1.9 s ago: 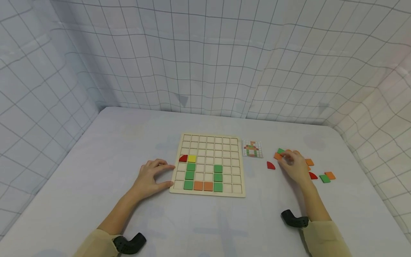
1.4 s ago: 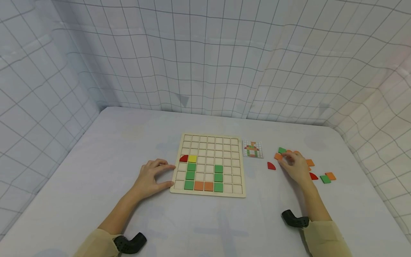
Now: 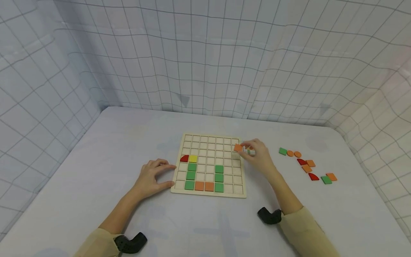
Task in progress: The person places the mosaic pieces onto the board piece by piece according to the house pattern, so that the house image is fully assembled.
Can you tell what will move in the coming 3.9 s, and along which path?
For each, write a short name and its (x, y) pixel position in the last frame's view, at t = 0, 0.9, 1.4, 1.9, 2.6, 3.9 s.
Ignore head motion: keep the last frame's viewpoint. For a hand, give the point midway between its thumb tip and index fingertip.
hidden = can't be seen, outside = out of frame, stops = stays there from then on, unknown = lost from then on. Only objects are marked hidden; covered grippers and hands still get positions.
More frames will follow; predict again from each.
orange square tile: (238, 148) (204, 158) stops
right hand: (233, 149) (198, 159) (197, 160) (197, 161) (222, 146) (300, 150)

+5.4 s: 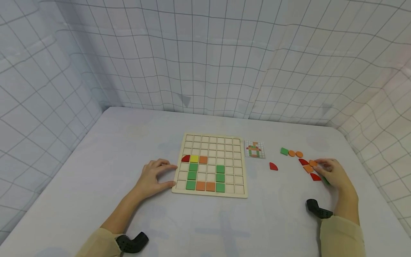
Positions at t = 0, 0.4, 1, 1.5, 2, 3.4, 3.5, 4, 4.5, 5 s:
orange square tile: (313, 163) (311, 156) (279, 144) (248, 147) (228, 151) (212, 160) stops
right hand: (307, 164) (305, 157) (273, 145) (242, 148) (222, 152) (206, 161) (206, 161) (219, 149) (254, 145) (282, 153)

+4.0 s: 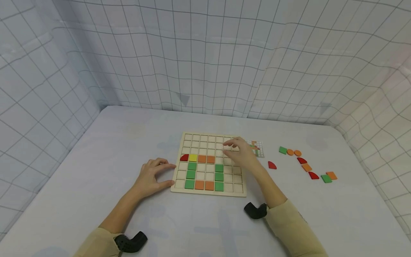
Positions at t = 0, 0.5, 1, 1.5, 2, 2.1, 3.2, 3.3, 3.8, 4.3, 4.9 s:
orange square tile: (307, 167) (307, 167) (307, 167) (307, 167) (306, 167) (307, 167) (292, 152) (285, 149) (253, 147) (230, 154) (220, 158)
right hand: (217, 148) (252, 144) (281, 152) (298, 163) (301, 168) (301, 168) (285, 153) (279, 151) (248, 149) (226, 154) (214, 158)

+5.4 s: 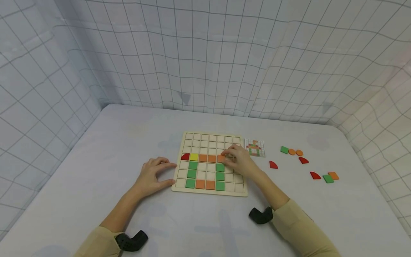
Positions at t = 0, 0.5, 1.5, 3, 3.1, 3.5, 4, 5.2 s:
red quarter-circle tile: (273, 165) (273, 165) (273, 165) (273, 165) (273, 165) (273, 165) (265, 157) (230, 159)
right hand: (215, 159) (215, 159) (230, 151) (266, 165) (266, 166) (266, 166) (257, 159) (221, 161)

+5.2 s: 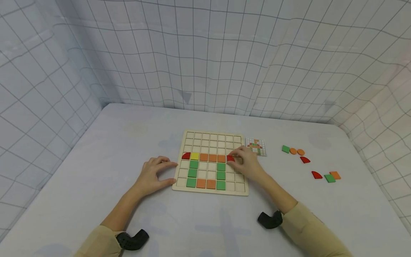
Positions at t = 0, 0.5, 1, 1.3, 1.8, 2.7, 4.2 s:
red quarter-circle tile: (305, 160) (305, 160) (305, 160) (305, 160) (305, 160) (305, 159) (266, 139)
right hand: (222, 160) (221, 161) (224, 157) (242, 146) (283, 146) (299, 160) (260, 140)

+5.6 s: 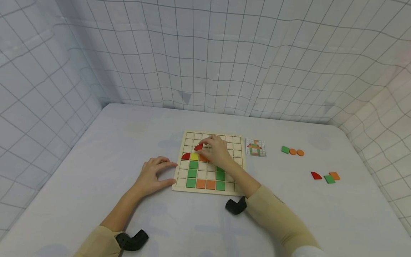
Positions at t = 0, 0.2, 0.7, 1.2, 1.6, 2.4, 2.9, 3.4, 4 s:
right hand: (191, 148) (190, 149) (190, 149) (189, 149) (189, 149) (199, 140) (233, 138) (265, 139) (279, 146)

